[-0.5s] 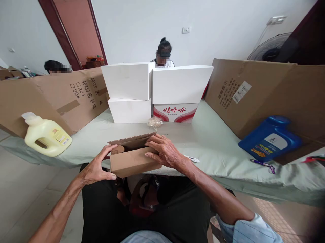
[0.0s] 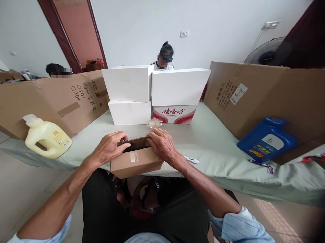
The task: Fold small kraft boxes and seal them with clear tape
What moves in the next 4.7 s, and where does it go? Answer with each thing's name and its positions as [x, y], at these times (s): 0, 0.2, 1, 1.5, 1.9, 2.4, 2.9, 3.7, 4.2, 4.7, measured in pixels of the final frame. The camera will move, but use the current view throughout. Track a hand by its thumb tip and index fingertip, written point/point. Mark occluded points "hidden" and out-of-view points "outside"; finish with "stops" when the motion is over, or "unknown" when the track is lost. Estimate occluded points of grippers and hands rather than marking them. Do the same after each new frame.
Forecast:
small kraft box: [136, 158] [137, 158] [136, 158] [137, 159] [148, 164] [170, 149] [170, 147] [145, 148] [148, 147] [144, 148]
strip of clear tape: [134, 157] [134, 157] [134, 157] [126, 128] [143, 116] [157, 121] [156, 123] hidden hidden hidden
left hand: [130, 143]/[128, 141] [139, 139]/[139, 141] [135, 135]/[128, 137] [132, 123]/[124, 127] [145, 115]/[142, 117] [155, 121]/[155, 124] [153, 124]/[156, 124] [127, 151]/[132, 138] [130, 150]/[131, 136] [131, 147]/[131, 136]
right hand: [147, 137]/[147, 139] [148, 136]/[147, 139] [149, 138]/[148, 142] [152, 142]/[149, 147] [166, 144]/[160, 149] [187, 147]/[183, 145] [186, 145]/[182, 143] [157, 129]/[155, 131] unknown

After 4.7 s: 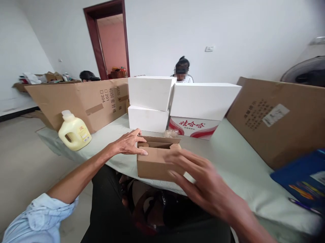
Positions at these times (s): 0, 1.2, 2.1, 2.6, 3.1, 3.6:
small kraft box: [159, 159] [159, 158] [159, 158] [161, 156] [160, 151] [170, 145]
left hand: [147, 155]/[147, 143] [141, 160]/[137, 139] [138, 161]/[136, 141] [142, 158]/[136, 138] [145, 136]/[131, 125] [151, 131]/[138, 114]
right hand: [163, 167]/[161, 158] [166, 160]/[169, 159] [175, 163]/[175, 150] [183, 156]/[184, 138] [183, 157]/[176, 152] [205, 171]/[205, 177]

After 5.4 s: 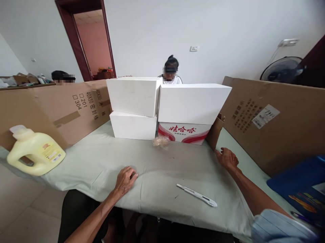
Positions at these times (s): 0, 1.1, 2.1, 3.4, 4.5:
white utility knife: [197, 195] [179, 170] [155, 163] [147, 164] [146, 163]
small kraft box: hidden hidden [106, 113] [106, 113] [99, 124]
left hand: [136, 173]/[135, 176] [135, 207]/[140, 193] [149, 226]/[147, 219] [99, 143]/[100, 144] [92, 124]/[91, 126]

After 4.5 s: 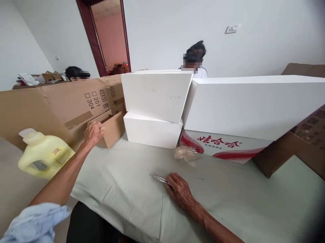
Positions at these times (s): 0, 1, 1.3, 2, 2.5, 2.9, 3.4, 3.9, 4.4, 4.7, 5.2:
white utility knife: [164, 180] hidden hidden hidden hidden [182, 183] outside outside outside outside outside
small kraft box: [110, 129] [134, 216] [152, 233] [141, 239] outside outside outside outside outside outside outside
left hand: [103, 128]/[102, 130] [102, 193]/[101, 185] outside/[114, 186] outside/[104, 201] outside/[102, 207] outside/[99, 209] outside/[106, 219] outside/[110, 218] outside/[113, 218] outside/[117, 221] outside/[103, 210]
right hand: [166, 181]/[167, 185] [180, 214]/[169, 187] [198, 219]/[185, 210] [183, 191]/[183, 188] [176, 187]/[175, 182] [188, 184]/[185, 191] outside outside outside outside outside

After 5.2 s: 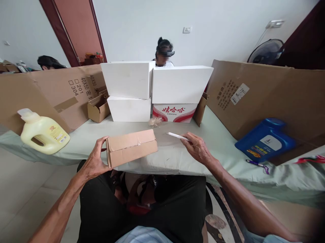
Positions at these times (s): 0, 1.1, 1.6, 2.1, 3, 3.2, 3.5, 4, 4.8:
white utility knife: [178, 136] hidden hidden hidden [176, 155] stops
left hand: [117, 163]/[108, 136] [116, 156]/[113, 145] [117, 155]/[119, 148] [121, 135]/[122, 138] unknown
right hand: [179, 141]/[178, 143] [142, 149]/[145, 140] [144, 147]/[149, 149] [142, 146]/[149, 148] [145, 149]/[148, 147] [145, 150]/[148, 148] [146, 148]/[151, 147] [147, 143]/[154, 140] [154, 144]/[153, 141]

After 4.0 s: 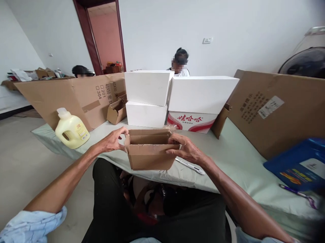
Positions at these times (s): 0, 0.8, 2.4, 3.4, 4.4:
small kraft box: [150, 150] [154, 150] [283, 113] [228, 123] [230, 117]
left hand: [129, 151]/[127, 137] [137, 145]/[122, 130] unknown
right hand: [165, 150]/[171, 148] [171, 153]/[168, 149] [269, 140]/[264, 144] [226, 134]/[223, 133] [223, 138]/[223, 140]

